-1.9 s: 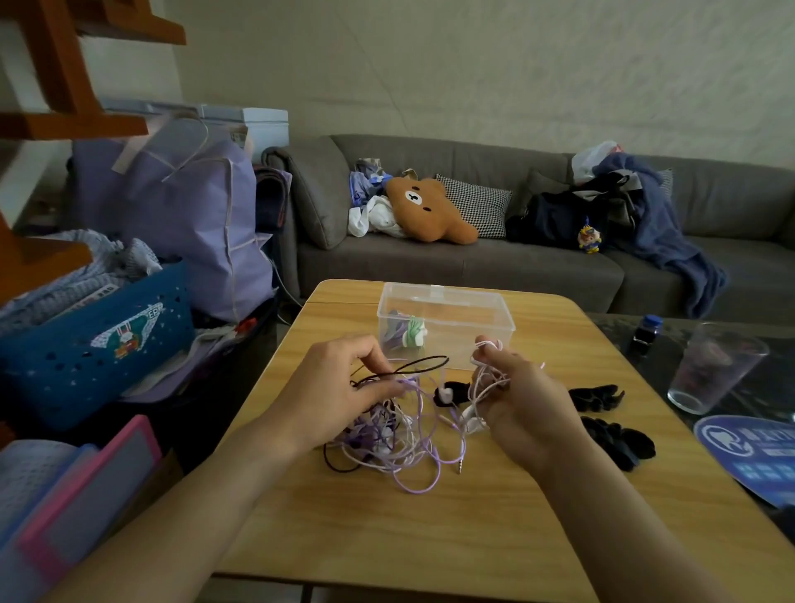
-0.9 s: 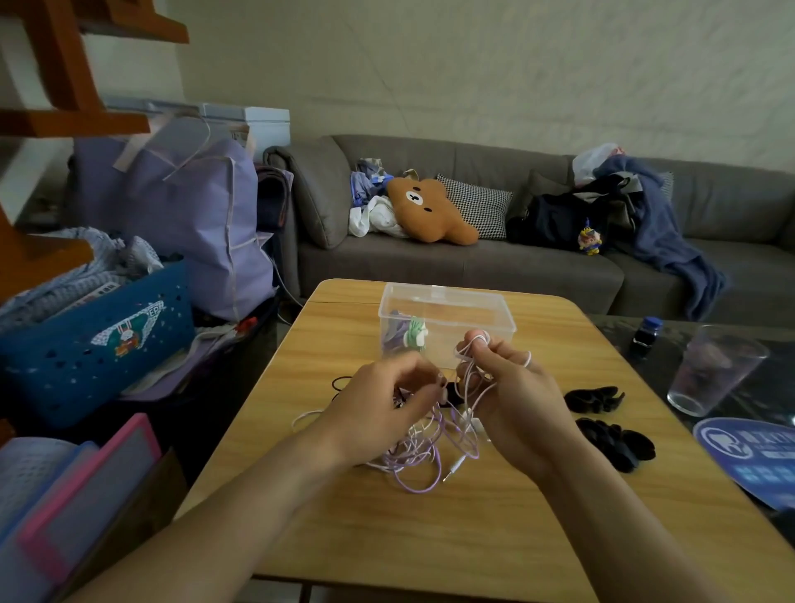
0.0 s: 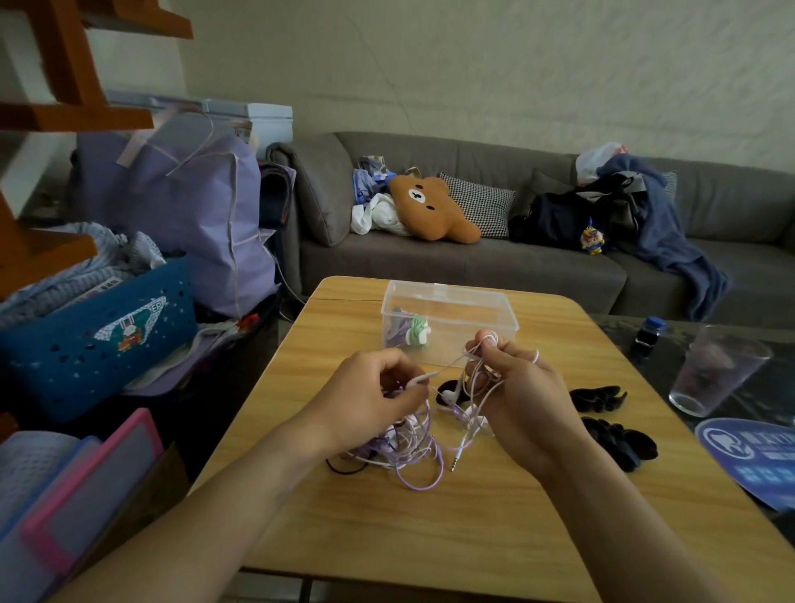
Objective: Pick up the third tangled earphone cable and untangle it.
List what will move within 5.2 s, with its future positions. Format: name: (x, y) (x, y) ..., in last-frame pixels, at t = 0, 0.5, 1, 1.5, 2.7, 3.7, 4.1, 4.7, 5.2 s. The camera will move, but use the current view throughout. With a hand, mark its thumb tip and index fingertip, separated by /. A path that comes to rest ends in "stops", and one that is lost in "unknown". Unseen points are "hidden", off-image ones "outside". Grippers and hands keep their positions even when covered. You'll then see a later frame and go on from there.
pale pink earphone cable: (476, 375) (479, 369) (445, 394) (437, 399) (531, 353) (570, 442) (544, 386) (532, 391) (520, 391)
tangled bundle of purple, white and black earphones: (395, 443) (392, 435) (390, 430) (387, 433) (402, 440) (398, 433) (412, 453) stops
left hand: (427, 386)/(426, 381) (424, 372)/(419, 364) (409, 363)/(382, 342) (399, 356)/(404, 355) (440, 353)/(427, 286) (421, 362)/(413, 321) (545, 445)/(542, 434) (522, 390)/(521, 403) (457, 395)/(446, 431)
right hand: (480, 339)/(465, 347) (484, 337)/(468, 340) (447, 380)/(439, 384) (435, 388)/(425, 399) (524, 330)/(509, 334) (559, 404)/(530, 397) (598, 305)/(538, 298) (588, 317)/(519, 310) (688, 344)/(645, 379)

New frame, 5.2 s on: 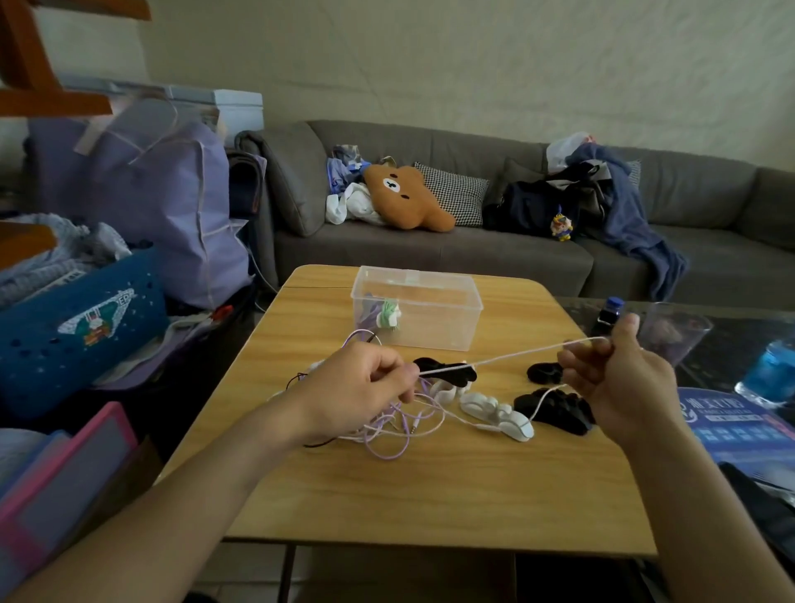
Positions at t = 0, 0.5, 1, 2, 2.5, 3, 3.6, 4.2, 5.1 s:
pale pink earphone cable: (478, 363) (432, 339) (378, 340) (438, 352) (431, 353) (415, 337) (381, 338) (370, 344) (415, 369)
left hand: (419, 368)/(408, 401) (403, 321)/(417, 340) (342, 284)/(364, 293) (420, 335)/(410, 319) (402, 350)/(412, 371) (407, 337)/(429, 337) (372, 312)/(402, 295) (371, 316)/(384, 302) (398, 356)/(409, 358)
right hand: (627, 314)/(590, 348) (468, 332)/(488, 297) (393, 400)/(399, 413) (471, 318)/(446, 318) (453, 344)/(467, 340) (424, 340)/(433, 377) (398, 369)/(405, 400) (383, 390)/(380, 423) (431, 369)/(429, 388)

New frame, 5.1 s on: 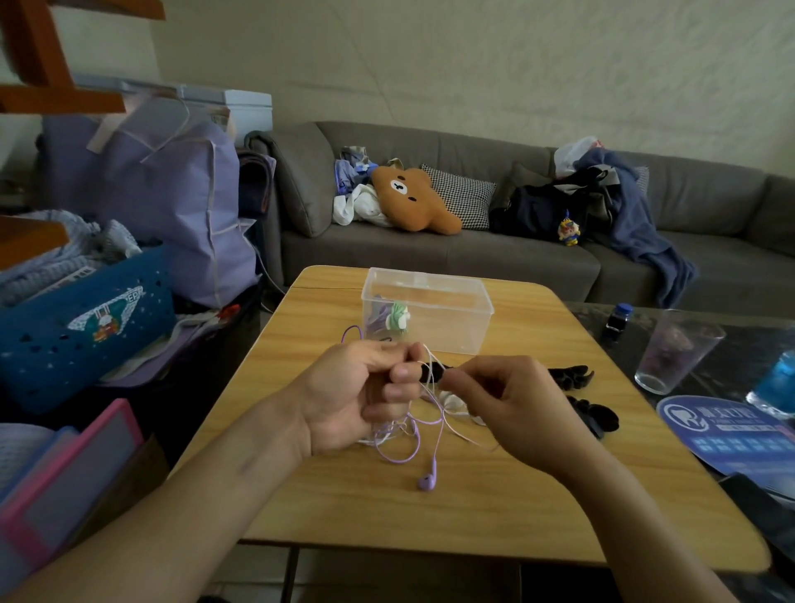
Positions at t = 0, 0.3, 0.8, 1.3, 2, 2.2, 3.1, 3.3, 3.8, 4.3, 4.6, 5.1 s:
pale pink earphone cable: (429, 373) (410, 369) (416, 373) (422, 362) (422, 381) (434, 375) (432, 363) (416, 366) (380, 359) (427, 380) (397, 327) (441, 330)
white cable winder: (532, 420) (532, 420) hidden hidden hidden hidden hidden hidden (467, 495) (478, 449) (483, 432) (479, 425)
left hand: (411, 359)/(423, 361) (410, 337)/(422, 328) (404, 371)/(423, 377) (408, 350)/(407, 364) (414, 359)/(413, 388) (423, 359)/(413, 403) (423, 342)/(400, 390) (416, 336)/(384, 372) (372, 318)/(389, 315) (425, 365)/(406, 408) (364, 305)/(363, 341) (386, 320)/(387, 363)
right hand: (445, 373)/(442, 392) (410, 399)/(406, 416) (422, 373)/(419, 393) (443, 359)/(434, 390) (405, 382)/(403, 408) (422, 376)/(434, 384) (418, 366)/(417, 389) (420, 358)/(420, 386) (382, 402)/(383, 432) (427, 383)/(446, 400) (479, 367)/(487, 382) (555, 321)/(500, 338)

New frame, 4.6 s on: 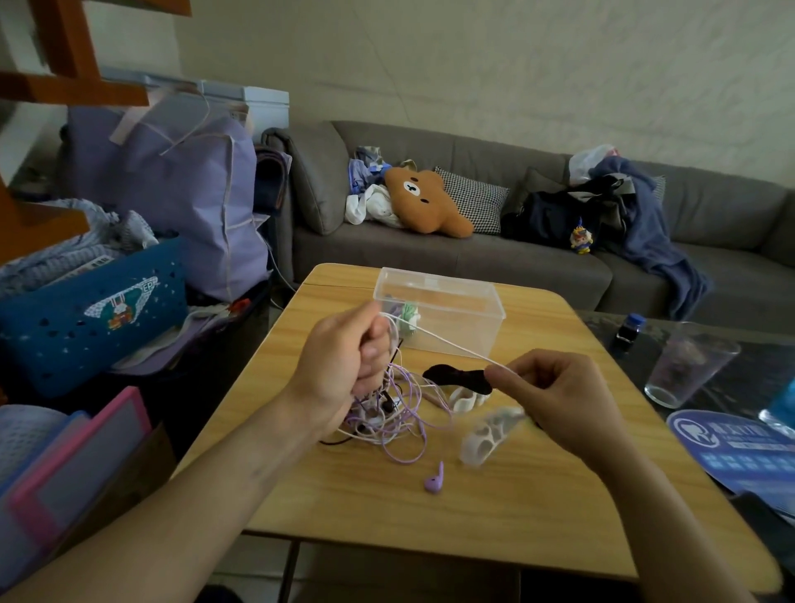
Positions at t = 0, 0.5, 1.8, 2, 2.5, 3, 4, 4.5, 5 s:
pale pink earphone cable: (410, 327) (453, 332) (320, 320) (372, 334) (383, 311) (435, 354) (408, 344) (393, 300) (445, 307)
white cable winder: (492, 435) (488, 429) hidden hidden (459, 422) stops
left hand: (378, 304)/(376, 339) (400, 319)/(398, 362) (329, 295)/(337, 297) (372, 333)/(388, 333) (373, 309)/(381, 316) (427, 347)/(406, 387) (420, 338)/(400, 370) (374, 290)/(367, 329) (390, 314)/(383, 339)
right hand: (490, 370)/(498, 386) (568, 327)/(511, 343) (378, 417)/(414, 479) (405, 369)/(434, 438) (485, 331)/(510, 393) (514, 329)/(533, 377) (437, 347)/(444, 333) (485, 310)/(474, 332) (523, 265)/(515, 259)

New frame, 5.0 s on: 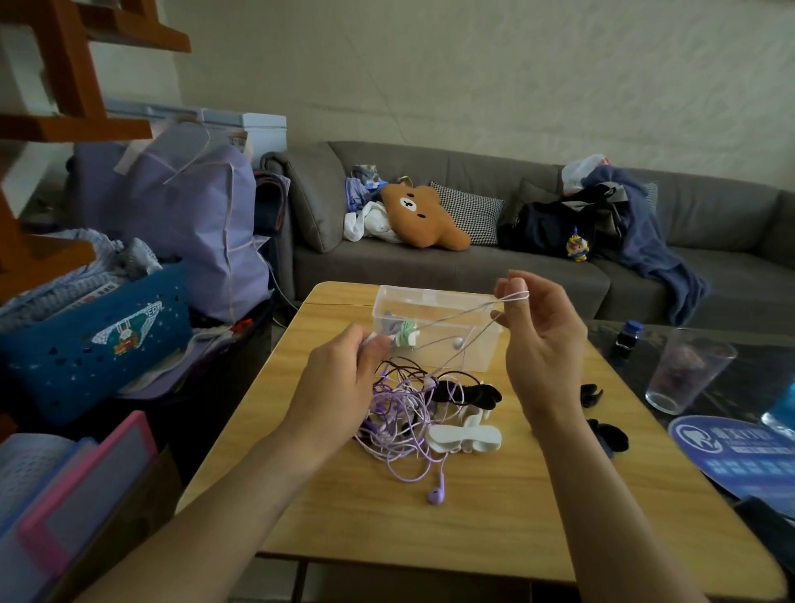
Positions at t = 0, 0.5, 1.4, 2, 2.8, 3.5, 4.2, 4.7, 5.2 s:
pale pink earphone cable: (441, 326) (465, 330) (488, 446) (384, 331) (411, 376) (382, 363) (402, 382) (384, 386) (380, 377)
left hand: (388, 335)/(382, 358) (399, 334)/(393, 370) (443, 367)/(420, 419) (378, 323)/(383, 334) (418, 365)/(403, 396) (371, 319)/(386, 364) (400, 345)/(392, 387) (387, 341)/(380, 398) (379, 338)/(388, 390)
right hand: (514, 283)/(507, 277) (500, 255)/(447, 294) (468, 412)/(465, 355) (408, 356)/(399, 391) (413, 375)/(425, 387) (404, 388)/(402, 402) (411, 377)/(390, 379) (402, 362)/(382, 349) (378, 374)/(360, 363)

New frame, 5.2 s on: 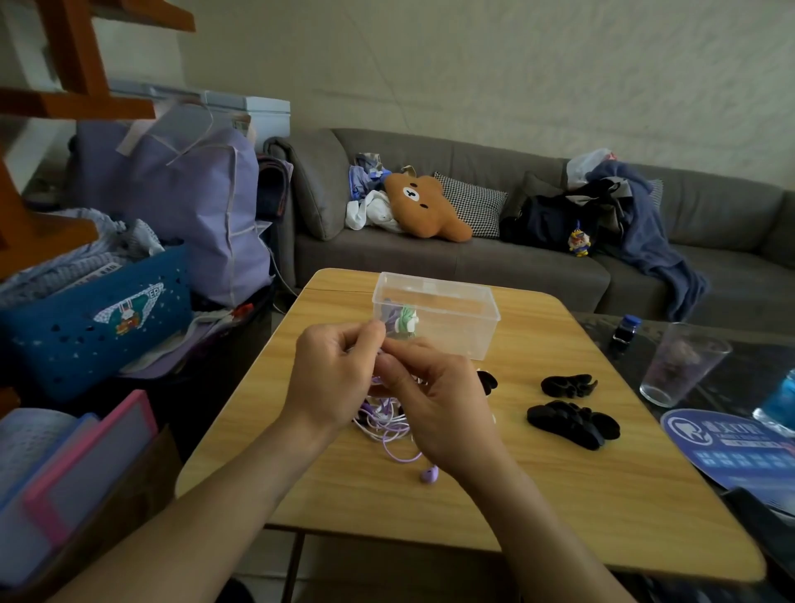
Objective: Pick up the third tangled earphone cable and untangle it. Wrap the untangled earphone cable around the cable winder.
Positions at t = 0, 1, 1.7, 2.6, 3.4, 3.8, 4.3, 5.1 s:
pale pink earphone cable: (379, 358) (420, 357) (594, 390) (569, 377) (525, 333) (468, 354) (463, 341) (464, 340)
black cable winder: (486, 380) (486, 380) (486, 380) (506, 332) (511, 306) (445, 323) (443, 324) (447, 315)
white cable winder: (451, 421) (451, 421) (484, 420) (515, 431) (515, 431) hidden hidden hidden
left hand: (378, 320)/(386, 370) (421, 345)/(430, 327) (472, 391)/(467, 395) (492, 333)/(495, 330) (492, 338)/(476, 318) (436, 362)/(438, 321) (430, 331)/(436, 357) (443, 338)/(444, 346)
right hand: (377, 354)/(360, 344) (431, 354)/(417, 374) (618, 390)/(603, 402) (583, 371)/(562, 382) (541, 329)/(508, 332) (481, 344)/(451, 358) (476, 337)/(452, 350) (466, 335)/(455, 359)

